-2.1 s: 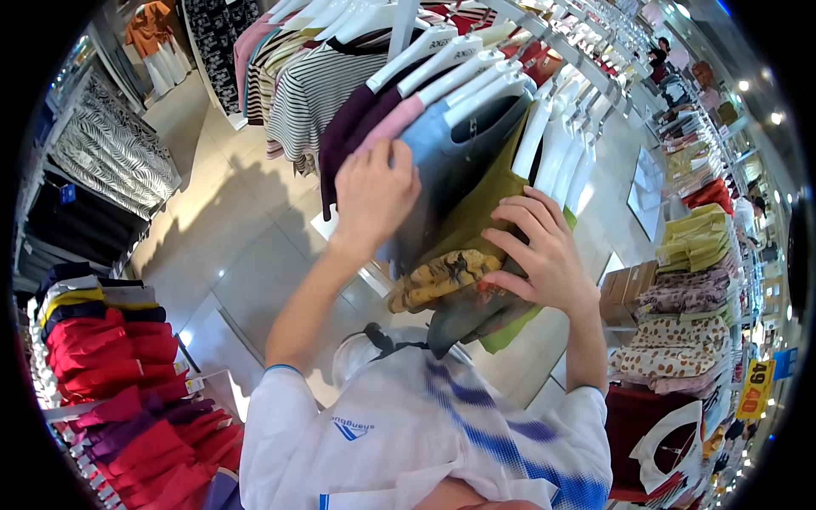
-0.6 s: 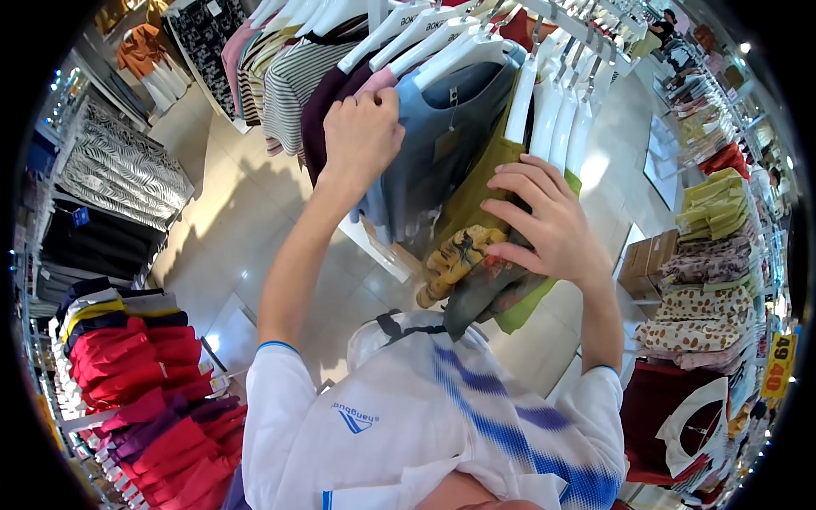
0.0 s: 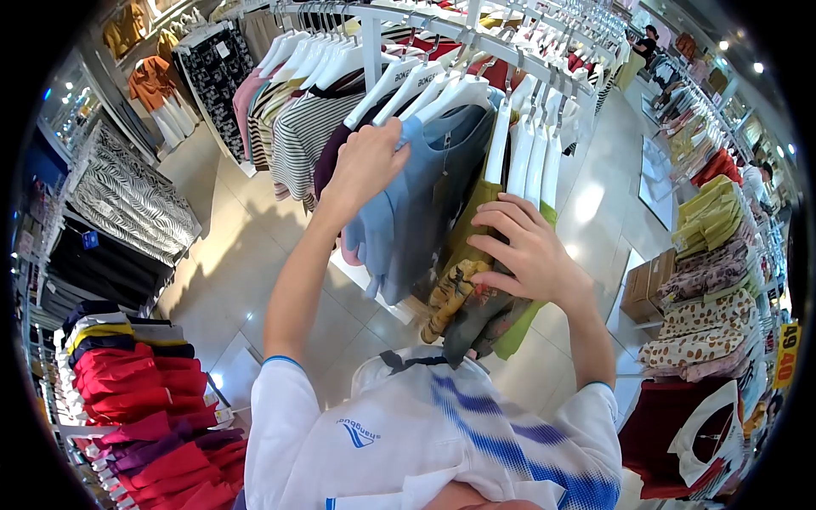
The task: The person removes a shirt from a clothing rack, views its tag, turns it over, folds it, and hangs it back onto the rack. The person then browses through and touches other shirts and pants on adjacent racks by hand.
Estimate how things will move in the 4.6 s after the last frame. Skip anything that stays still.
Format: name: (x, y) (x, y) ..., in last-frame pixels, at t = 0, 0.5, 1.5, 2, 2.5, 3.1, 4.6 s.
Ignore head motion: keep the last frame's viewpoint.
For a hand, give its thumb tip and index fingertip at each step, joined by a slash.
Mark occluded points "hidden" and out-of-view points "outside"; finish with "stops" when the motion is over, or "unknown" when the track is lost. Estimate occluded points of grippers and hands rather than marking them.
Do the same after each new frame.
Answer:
light blue butterfly T-shirt on a white hanger: (418, 191) (420, 212) (413, 454) outside outside (642, 432) (688, 260)
left hand: (408, 144)/(389, 137) (394, 170)/(377, 163) unknown
right hand: (480, 277)/(483, 241) (481, 276)/(486, 242) (514, 320)/(502, 293) (456, 403)/(414, 395) (549, 351)/(556, 349) (604, 310)/(597, 312) (634, 248)/(633, 244)

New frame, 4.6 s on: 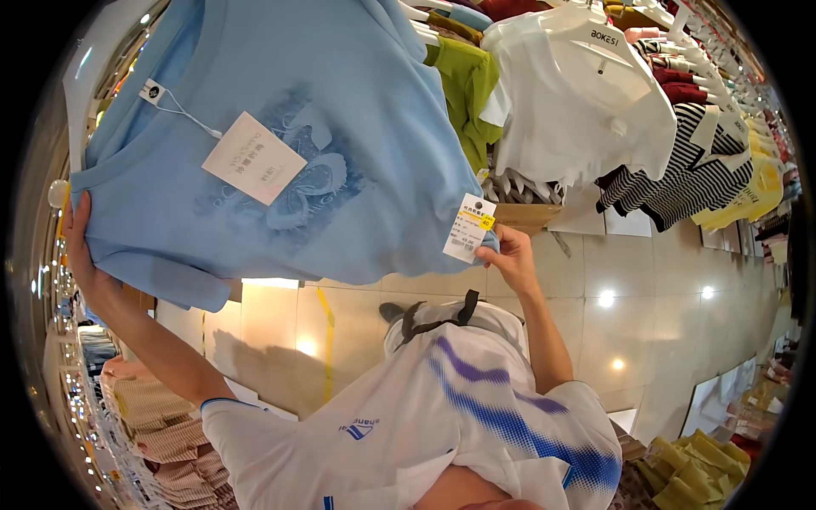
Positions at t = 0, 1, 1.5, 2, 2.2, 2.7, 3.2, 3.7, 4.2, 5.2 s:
light blue butterfly T-shirt on a white hanger: (287, 159) (328, 183) (316, 198) (351, 186) (355, 192) (363, 202) (344, 218) (373, 241) (408, 203) (400, 205)
left hand: (84, 191)/(88, 183) (165, 189)/(180, 170) (195, 185)/(218, 158) (192, 187)/(210, 165) (199, 186)/(215, 163) (215, 194)/(232, 171) (259, 219)/(264, 208) (249, 237)/(258, 208) (262, 219)/(260, 191) (238, 196)/(245, 207)
right hand: (478, 249)/(490, 252) (537, 242)/(523, 236) (499, 174)/(518, 134) (487, 145)/(477, 151) (497, 150)/(486, 159) (498, 179)/(499, 169) (388, 172)/(391, 156) (486, 107)/(486, 69) (474, 114)/(486, 90) (519, 88)/(519, 67)

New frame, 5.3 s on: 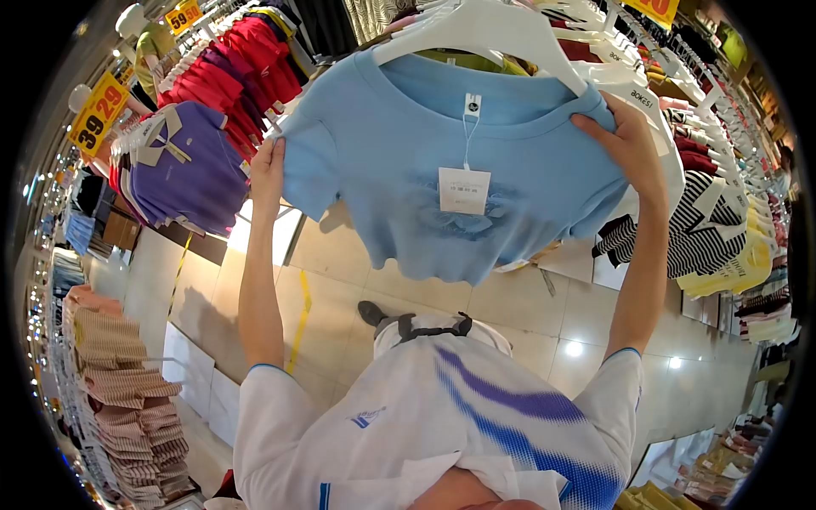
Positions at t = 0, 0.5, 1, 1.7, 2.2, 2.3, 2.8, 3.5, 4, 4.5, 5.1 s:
light blue butterfly T-shirt on a white hanger: (453, 185) (443, 182) (335, 210) (318, 203) (330, 198) (335, 193) (322, 151) (358, 190) (346, 213) (333, 196) (430, 177)
left hand: (282, 139)/(283, 153) (277, 158)/(274, 165) (307, 171)/(304, 170) (190, 214)/(184, 204) (186, 158)/(181, 136) (189, 155)/(185, 130) (145, 114)/(141, 85) (241, 156)/(238, 105) (280, 172)/(285, 170) (392, 144)/(362, 127) (414, 160)/(396, 131)
right hand: (579, 115)/(580, 100) (526, 128)/(536, 117) (332, 279)/(330, 225) (431, 162)/(429, 141) (493, 144)/(475, 148) (500, 146)/(479, 148) (443, 234)/(439, 229) (482, 230)/(485, 228) (454, 233)/(450, 215) (431, 219)/(441, 173) (529, 137)/(530, 131)

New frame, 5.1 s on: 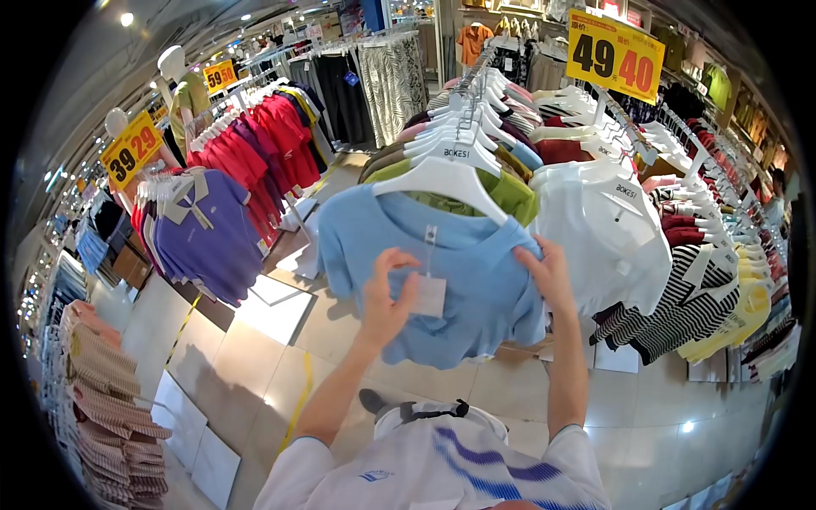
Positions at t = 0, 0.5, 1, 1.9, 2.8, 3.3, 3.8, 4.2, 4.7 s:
light blue butterfly T-shirt on a white hanger: (433, 280) (451, 252) (448, 258) (452, 247) (454, 255) stops
left hand: (416, 276)/(402, 251) (422, 293)/(410, 286) (450, 262)/(413, 244) (409, 250)/(442, 248) (433, 263)/(428, 260) (433, 248)/(430, 253) (440, 217)/(438, 206) (431, 236)/(438, 222) (442, 226)/(442, 219)
right hand: (516, 252)/(518, 245) (514, 214)/(511, 217) (513, 218)/(509, 222) (515, 221)/(519, 221) (460, 242)/(457, 242) (460, 222)/(461, 224) (489, 202)/(486, 203) (463, 201)/(462, 197) (507, 253)/(507, 247)

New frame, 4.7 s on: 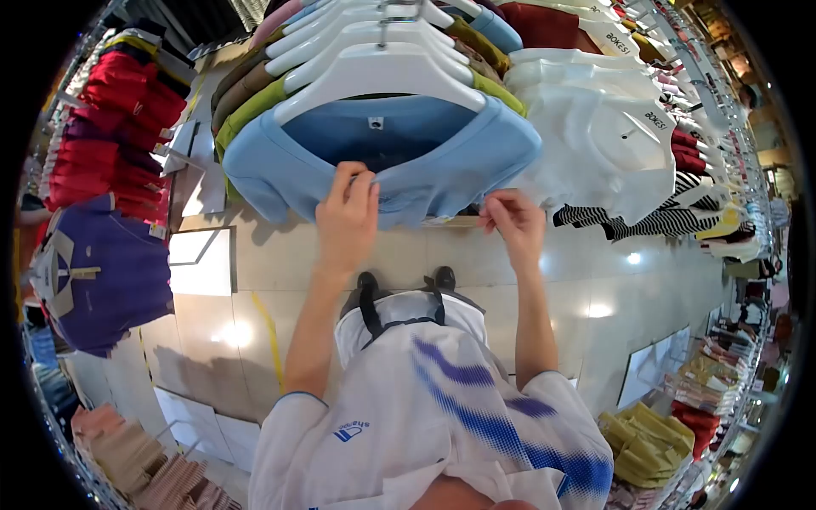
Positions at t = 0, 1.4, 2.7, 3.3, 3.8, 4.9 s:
left hand: (377, 187)/(373, 177) (477, 266)/(474, 260) (454, 275)/(463, 272) (460, 282)/(461, 276) (467, 290)/(455, 264) (465, 291)/(455, 269)
right hand: (487, 204)/(486, 195) (484, 249)/(475, 249) (480, 245)/(465, 243) (480, 256)/(470, 246) (472, 251)/(467, 241) (464, 251)/(463, 240)

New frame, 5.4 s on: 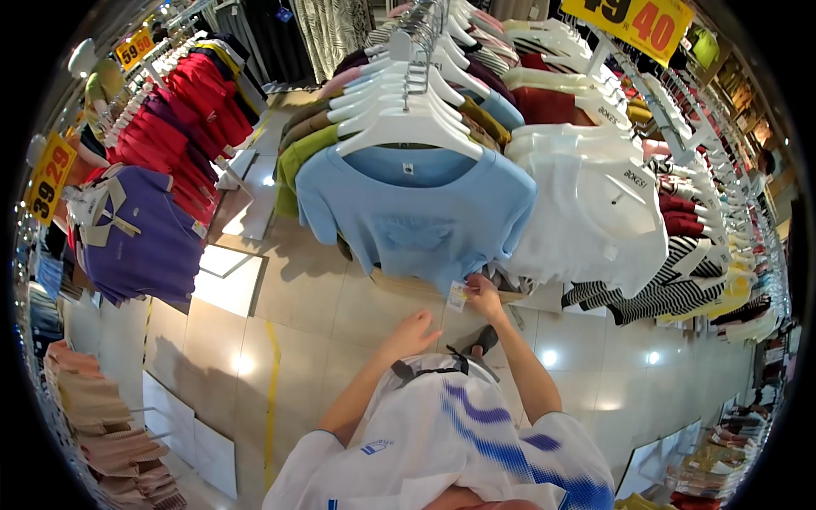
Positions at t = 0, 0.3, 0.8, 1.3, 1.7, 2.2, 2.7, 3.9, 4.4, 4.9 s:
light blue butterfly T-shirt on a white hanger: (414, 223) (414, 223) (401, 219) (400, 210) (399, 244) (368, 293) (349, 282) (337, 252) (323, 243) (313, 256)
left hand: (438, 332)/(431, 320) (429, 341)/(420, 333) (415, 336)/(405, 333) (408, 333)/(399, 330) (264, 243)/(219, 218) (264, 245)/(239, 239) unknown
right hand: (465, 287)/(469, 278) (482, 246)/(489, 247) (474, 165)/(487, 146) (494, 156)/(506, 143) (486, 195)/(497, 178) (477, 234)/(481, 197) (469, 217)/(468, 193) (475, 254)/(478, 223) (432, 307)/(429, 298) (427, 313)/(427, 305)

